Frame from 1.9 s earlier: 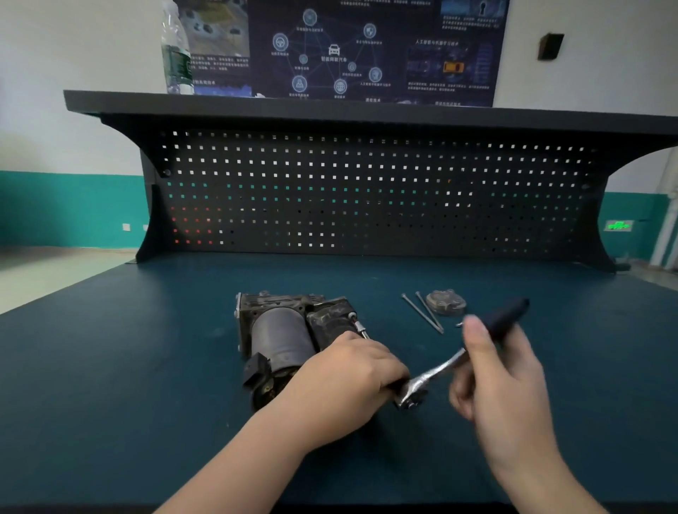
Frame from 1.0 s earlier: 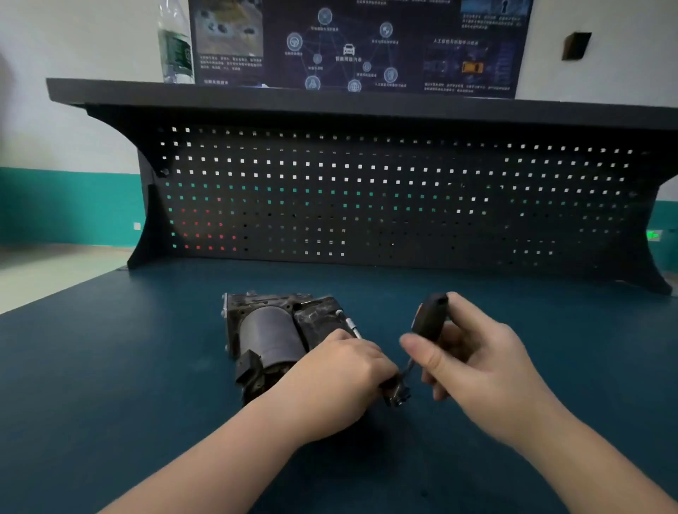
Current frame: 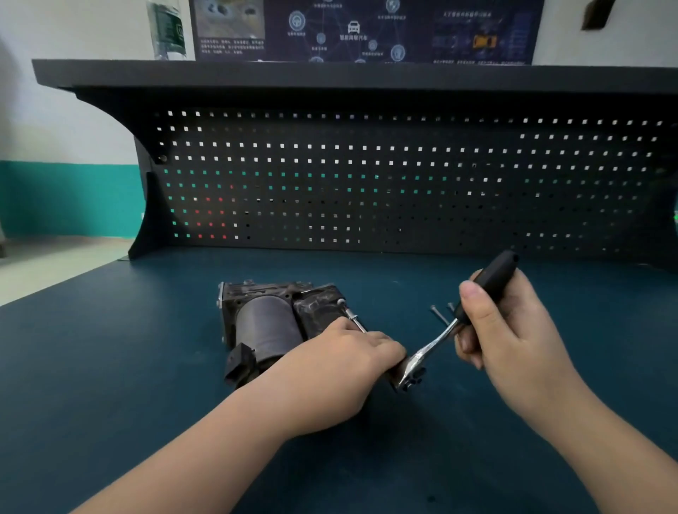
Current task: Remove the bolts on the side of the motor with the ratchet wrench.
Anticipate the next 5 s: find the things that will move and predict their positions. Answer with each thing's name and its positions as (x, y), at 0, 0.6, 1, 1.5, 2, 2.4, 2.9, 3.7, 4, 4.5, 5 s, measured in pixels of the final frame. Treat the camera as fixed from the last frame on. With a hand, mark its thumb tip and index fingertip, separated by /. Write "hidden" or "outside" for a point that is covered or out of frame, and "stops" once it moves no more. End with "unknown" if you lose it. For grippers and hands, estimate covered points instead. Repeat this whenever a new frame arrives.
ratchet wrench with black handle and extension: (447, 332) (450, 332) (440, 333) (443, 341) (445, 338) (427, 354) (431, 341) (453, 354) (443, 339) (426, 364) (450, 329)
left hand: (370, 359)/(397, 361) (369, 357)/(400, 358) (382, 364)/(398, 369) (386, 367)/(397, 375) (384, 363)/(397, 369) (385, 368)/(397, 373) (381, 368)/(391, 375) (384, 366)/(401, 367) (378, 370)/(390, 377) (389, 377)/(402, 379) (369, 353)/(404, 352)
right hand: (467, 280)/(467, 299) (469, 280)/(470, 305) (440, 280)/(449, 299) (446, 285)/(456, 308) (452, 279)/(463, 311) (418, 309)/(435, 327) (428, 287)/(433, 313) (470, 306)/(476, 334) (453, 277)/(453, 313) (417, 323)/(431, 341) (477, 262)/(469, 302)

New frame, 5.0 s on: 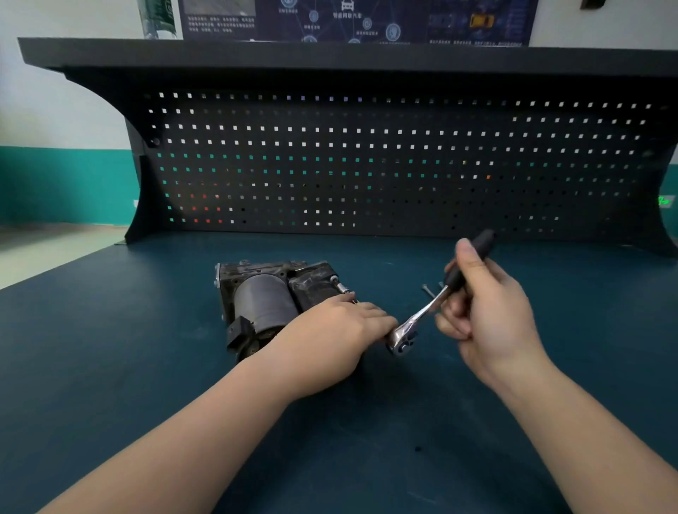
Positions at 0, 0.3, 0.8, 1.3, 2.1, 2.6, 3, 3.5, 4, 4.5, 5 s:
ratchet wrench with black handle and extension: (436, 300) (438, 305) (442, 317) (437, 313) (396, 304) (433, 303) (439, 306) (420, 303) (421, 305) (418, 302) (415, 298)
left hand: (361, 325)/(394, 323) (362, 335)/(391, 328) (373, 335)/(395, 330) (357, 332)/(372, 336) (369, 336)/(367, 338) (375, 333)/(393, 333) (373, 327)/(390, 328) (371, 336)/(381, 337) (371, 334)/(383, 337) (367, 334)/(381, 338) (360, 332)/(375, 337)
right hand: (462, 238)/(454, 275) (459, 248)/(454, 283) (462, 268)/(460, 298) (460, 266)/(457, 298) (377, 260)/(397, 275) (453, 246)/(451, 278) (466, 259)/(453, 288) (434, 246)/(433, 280) (443, 240)/(439, 273) (435, 239)/(431, 271) (424, 241)/(425, 272)

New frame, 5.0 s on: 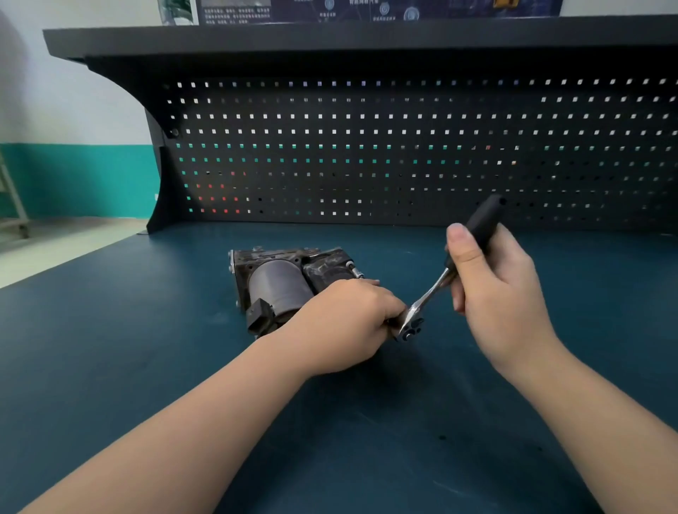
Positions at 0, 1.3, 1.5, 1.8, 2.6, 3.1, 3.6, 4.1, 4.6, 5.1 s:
ratchet wrench with black handle and extension: (441, 281) (461, 298) (423, 301) (427, 303) (460, 286) (450, 285) (435, 291) (425, 297) (447, 282) (444, 290)
left hand: (381, 318)/(396, 324) (396, 319)/(413, 313) (388, 323)/(397, 317) (393, 323)/(395, 328) (393, 313)/(406, 311) (391, 321)/(401, 321) (392, 322)/(398, 321) (386, 323)/(392, 327) (383, 316)/(402, 316) (400, 317)/(416, 315)
right hand: (451, 221)/(451, 254) (483, 248)/(482, 277) (410, 266)/(428, 282) (417, 262)/(435, 287) (482, 237)/(474, 272) (468, 220)/(463, 261) (437, 230)/(440, 266) (420, 251)/(431, 272) (469, 219)/(460, 259) (452, 227)/(452, 263)

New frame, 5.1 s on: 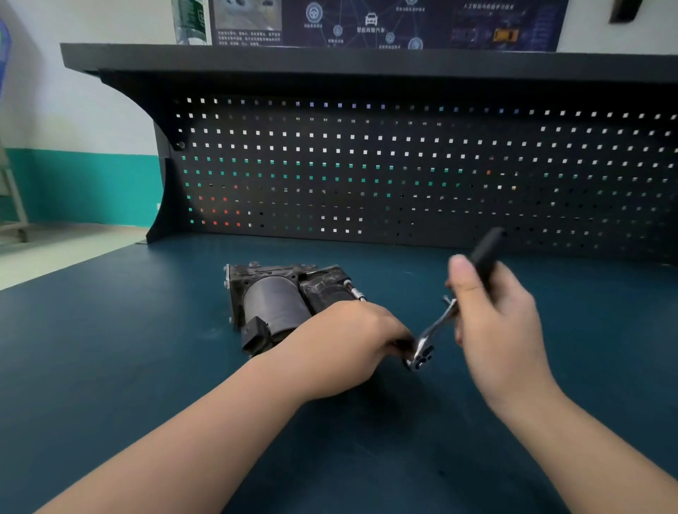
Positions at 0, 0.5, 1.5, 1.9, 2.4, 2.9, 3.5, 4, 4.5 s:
ratchet wrench with black handle and extension: (446, 315) (462, 320) (455, 312) (425, 320) (440, 307) (445, 306) (458, 312) (461, 325) (457, 322)
grey motor with finned metal head: (274, 304) (274, 304) (274, 304) (274, 304) (274, 304) (274, 304) (281, 305) (278, 304) (288, 320)
black cylindrical motor component: (328, 294) (328, 294) (328, 294) (328, 294) (328, 294) (328, 294) (329, 295) (330, 293) (341, 328)
left hand: (399, 340)/(415, 338) (397, 332)/(409, 329) (396, 339)/(404, 340) (383, 353)/(394, 354) (390, 345)/(402, 347) (393, 343)/(406, 341) (396, 342)/(420, 315) (387, 344)/(394, 314) (369, 279)/(342, 287)
right hand: (455, 252)/(454, 288) (496, 271)/(478, 301) (490, 251)/(469, 293) (401, 295)/(420, 318) (449, 246)/(440, 281) (453, 243)/(451, 283) (478, 268)/(466, 297) (474, 284)/(469, 308) (473, 282)/(475, 305)

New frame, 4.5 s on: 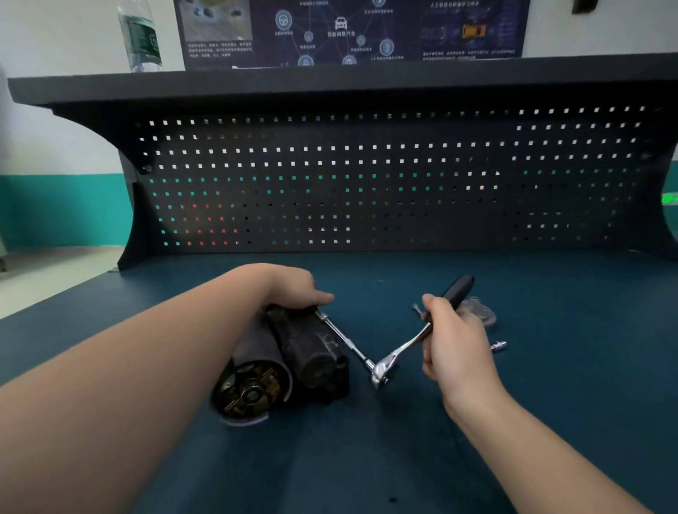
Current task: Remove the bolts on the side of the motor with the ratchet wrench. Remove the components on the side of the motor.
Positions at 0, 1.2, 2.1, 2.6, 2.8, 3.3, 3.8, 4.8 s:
ratchet wrench with black handle and extension: (416, 337) (452, 329) (425, 376) (487, 396) (463, 406) stops
grey motor with finned metal head: (255, 346) (241, 336) (241, 336) (241, 336) (241, 336) (241, 336) (241, 336) (239, 329)
black cylindrical motor component: (310, 348) (323, 367) (343, 393) (349, 388) (351, 390) (353, 383) (359, 367) (431, 274)
left hand: (333, 298)/(309, 306) (331, 301)/(315, 312) (365, 323)/(357, 331) (361, 326)/(349, 331) (362, 326)/(348, 334) (378, 379)/(332, 322) (371, 370)/(346, 299) (322, 347)/(310, 349)
right hand: (427, 297)/(429, 321) (433, 267)/(449, 301) (361, 300)/(371, 354) (370, 421)/(409, 417) (381, 309)/(397, 347) (349, 328)/(365, 349) (504, 320)/(509, 321) (417, 264)/(439, 273)

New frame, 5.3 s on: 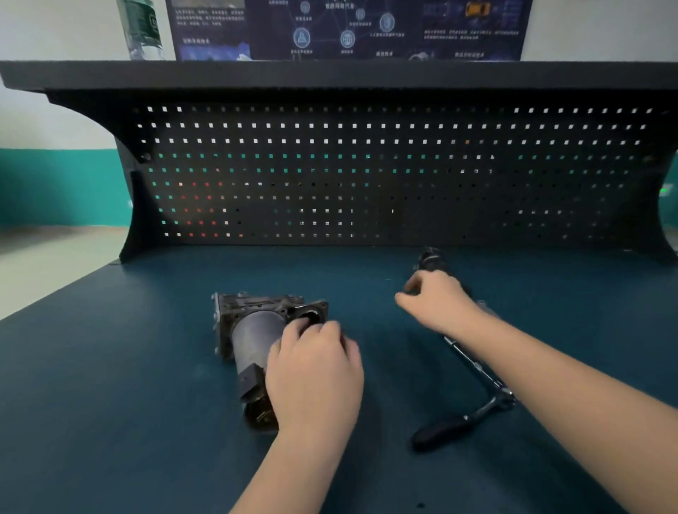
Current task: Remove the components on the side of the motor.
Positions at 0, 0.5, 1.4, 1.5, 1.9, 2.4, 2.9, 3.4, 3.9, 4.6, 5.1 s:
ratchet wrench with black handle and extension: (480, 412) (480, 412) (480, 412) (480, 412) (480, 412) (480, 412) (480, 412) (480, 412) (493, 408) (618, 352) (598, 336)
grey motor with finned metal head: (261, 339) (263, 339) (280, 353) (295, 352) (342, 344) (343, 332) (340, 339) (345, 341) (342, 339) (328, 356) (321, 374)
left hand: (343, 339)/(344, 346) (224, 285)/(205, 285) (254, 323)/(220, 338) (267, 310)/(223, 331) (346, 300)/(280, 235) (347, 283)/(305, 271) (358, 283)/(299, 270) (327, 257)/(309, 241) (466, 451)/(455, 438) (471, 316)/(480, 279) (481, 350)/(455, 338)
right hand: (394, 294)/(403, 292) (201, 429)/(247, 367) (337, 321)/(342, 342) (367, 308)/(363, 332) (410, 314)/(412, 325) (384, 306)/(385, 323) (370, 340)/(377, 326) (483, 344)/(496, 359) (485, 384)/(493, 405) (602, 284)/(581, 303) (593, 272)/(562, 293)

